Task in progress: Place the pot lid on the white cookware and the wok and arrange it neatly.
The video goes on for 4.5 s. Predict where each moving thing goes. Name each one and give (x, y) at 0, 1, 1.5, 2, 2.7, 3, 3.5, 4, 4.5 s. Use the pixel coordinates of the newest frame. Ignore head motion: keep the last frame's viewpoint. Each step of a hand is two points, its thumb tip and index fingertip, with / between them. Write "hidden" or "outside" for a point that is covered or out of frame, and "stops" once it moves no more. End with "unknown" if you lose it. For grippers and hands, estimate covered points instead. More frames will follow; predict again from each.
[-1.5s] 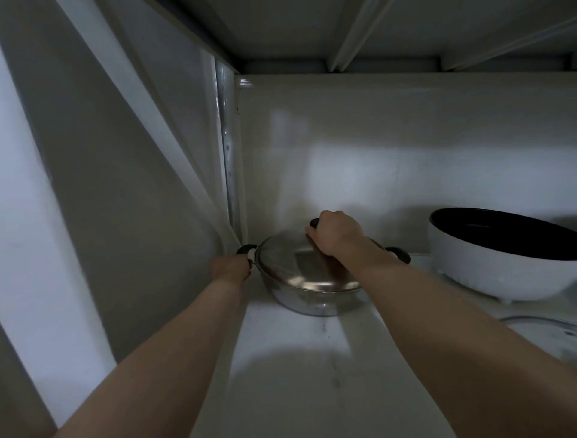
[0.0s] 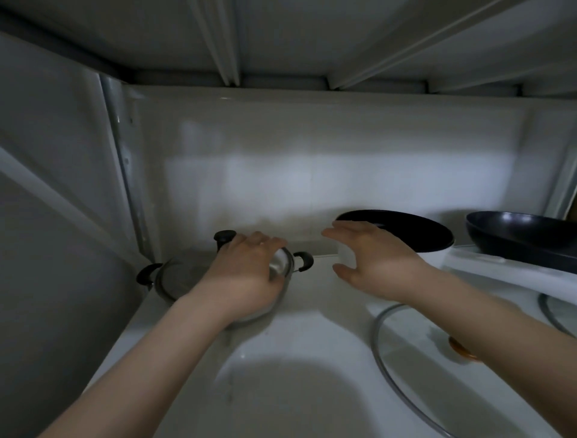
glass lid with amber crown knob: (464, 370) (464, 370) (464, 370) (464, 370) (475, 378) (491, 395) (416, 219) (403, 213) (388, 225)
left hand: (284, 270)/(289, 235) (316, 297)/(317, 264) (470, 319)/(436, 265) (493, 336)/(451, 293) (496, 341)/(479, 327) (534, 351)/(515, 313) (435, 193)/(430, 174) (414, 193)/(410, 178) (401, 206)/(396, 193)
right hand: (330, 262)/(317, 223) (419, 283)/(393, 241) (562, 263)/(527, 220) (511, 280)/(504, 265) (502, 277)/(492, 253) (506, 278)/(493, 256) (506, 277)/(495, 259) (507, 273)/(495, 257) (502, 272)/(489, 251)

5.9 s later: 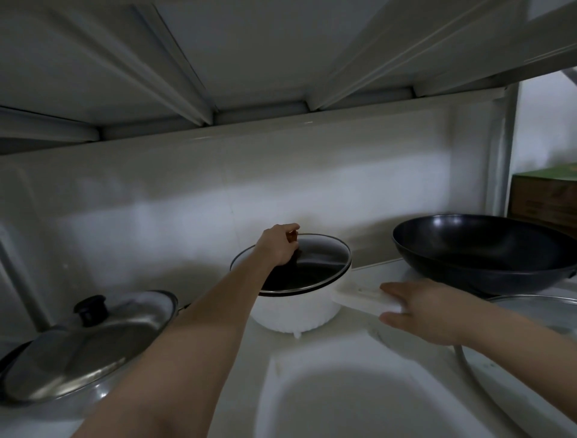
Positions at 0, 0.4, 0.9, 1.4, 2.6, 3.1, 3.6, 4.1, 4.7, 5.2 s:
large glass lid with black handle: (541, 384) (541, 384) (541, 384) (541, 384) (545, 394) (544, 404) outside outside (455, 224) (450, 230)
left hand: (296, 242)/(297, 225) (297, 242)/(294, 225) (352, 266)/(347, 238) (418, 277)/(392, 252) outside outside outside outside (543, 195)/(566, 195) (497, 199)/(501, 193)
right hand: (377, 309)/(377, 287) (377, 312)/(378, 289) (396, 283)/(393, 257) (518, 287)/(483, 252) outside outside outside outside outside outside

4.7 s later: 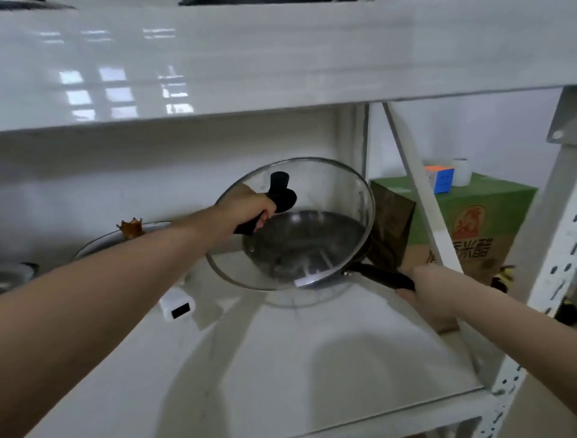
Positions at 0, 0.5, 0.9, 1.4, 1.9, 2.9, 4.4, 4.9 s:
large glass lid with black handle: (291, 223) (309, 225) (307, 234) (309, 240) stops
left hand: (269, 214)/(266, 217) (289, 208)/(285, 204) (294, 216)/(292, 212) (298, 222)/(295, 217) (300, 222)/(297, 218) (302, 212)/(297, 216) (305, 213)/(299, 215) (300, 216)/(299, 217)

